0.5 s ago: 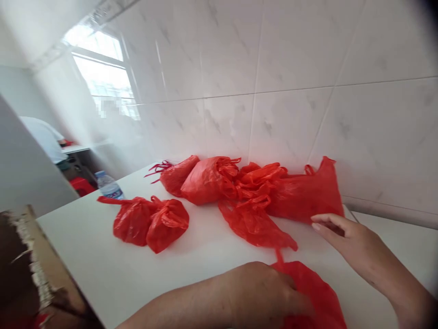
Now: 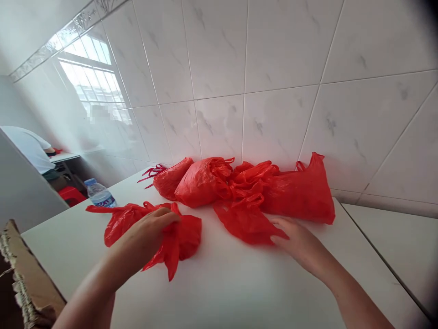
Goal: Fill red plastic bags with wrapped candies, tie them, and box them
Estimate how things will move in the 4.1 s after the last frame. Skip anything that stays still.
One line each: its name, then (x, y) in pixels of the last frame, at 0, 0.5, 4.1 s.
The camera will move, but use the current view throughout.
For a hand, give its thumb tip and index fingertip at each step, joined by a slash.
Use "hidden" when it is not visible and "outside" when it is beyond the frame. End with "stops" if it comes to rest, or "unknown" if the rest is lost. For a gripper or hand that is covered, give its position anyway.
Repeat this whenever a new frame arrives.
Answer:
red plastic bag: (248, 224) (273, 261) (328, 298)
left hand: (166, 231)/(183, 228) (243, 241)/(248, 214) (274, 269)/(276, 261)
right hand: (275, 237)/(267, 219) (308, 235)/(303, 237) (335, 270)/(326, 270)

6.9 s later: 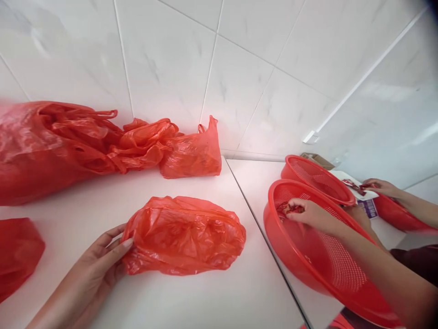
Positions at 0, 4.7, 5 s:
handful of wrapped candies: (290, 209) (165, 244) (157, 245)
left hand: (138, 241)/(135, 224) (121, 245)/(124, 228) (88, 223)/(84, 194)
right hand: (287, 215)/(287, 215) (231, 225)/(238, 223) (246, 187)/(249, 189)

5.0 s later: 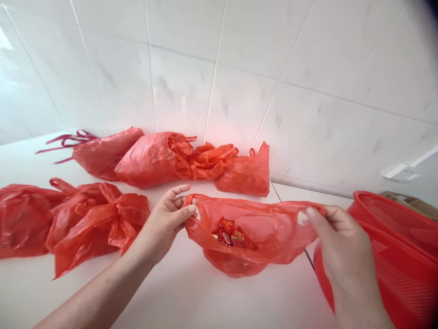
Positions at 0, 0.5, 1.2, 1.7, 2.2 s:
red plastic bag: (246, 236) (252, 226) (254, 238) (255, 240) (254, 243)
left hand: (198, 205)/(191, 188) (196, 162)/(198, 162) (212, 207)/(229, 198) (242, 227)/(251, 224) (233, 214)/(241, 220)
right hand: (307, 210)/(309, 214) (326, 171)/(321, 183) (283, 191)/(267, 199) (253, 191)/(254, 218) (256, 222)/(246, 220)

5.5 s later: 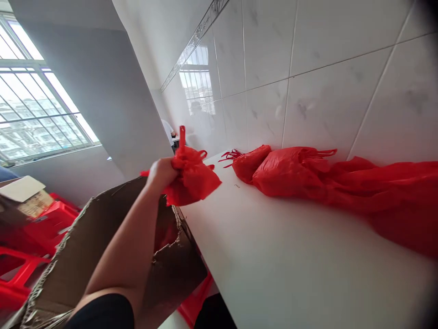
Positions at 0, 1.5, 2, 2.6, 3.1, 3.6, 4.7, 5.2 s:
thin red plastic bag: hidden (386, 173) (386, 173) (386, 173) (421, 188) outside outside outside
left hand: (180, 171)/(179, 170) (356, 264)/(376, 256) (343, 258)/(350, 240) (367, 218)/(382, 193) (357, 224)/(366, 195) (396, 242)/(377, 205) (365, 276)/(361, 275) (329, 235)/(323, 240)

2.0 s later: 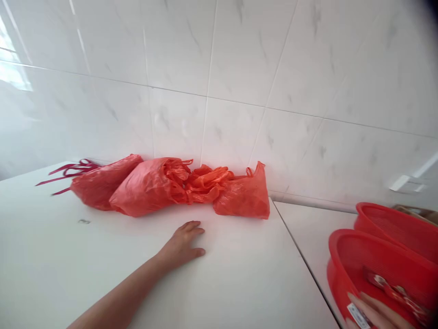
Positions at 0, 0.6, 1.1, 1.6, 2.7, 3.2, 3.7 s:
thin red plastic bag: (209, 181) (209, 181) (220, 188) (234, 197) (268, 309) (237, 286) (233, 303)
left hand: (201, 251)/(204, 233) (209, 212)/(212, 193) (207, 218)/(208, 195) (217, 225)/(210, 203) (199, 277)/(197, 277) (178, 252)/(176, 260) (201, 280)/(223, 261)

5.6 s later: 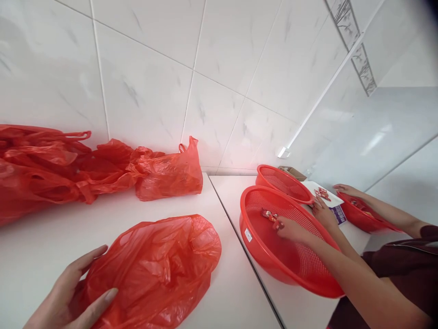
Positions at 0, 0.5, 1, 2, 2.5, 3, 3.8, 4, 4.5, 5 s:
thin red plastic bag: hidden hidden (159, 277) (159, 277) (158, 276) (158, 276) (156, 285) (155, 281) (136, 233) (110, 283)
handful of wrapped candies: hidden hidden hidden (153, 267) (153, 267) (153, 267) (153, 267) (151, 266) (114, 238) (113, 269)

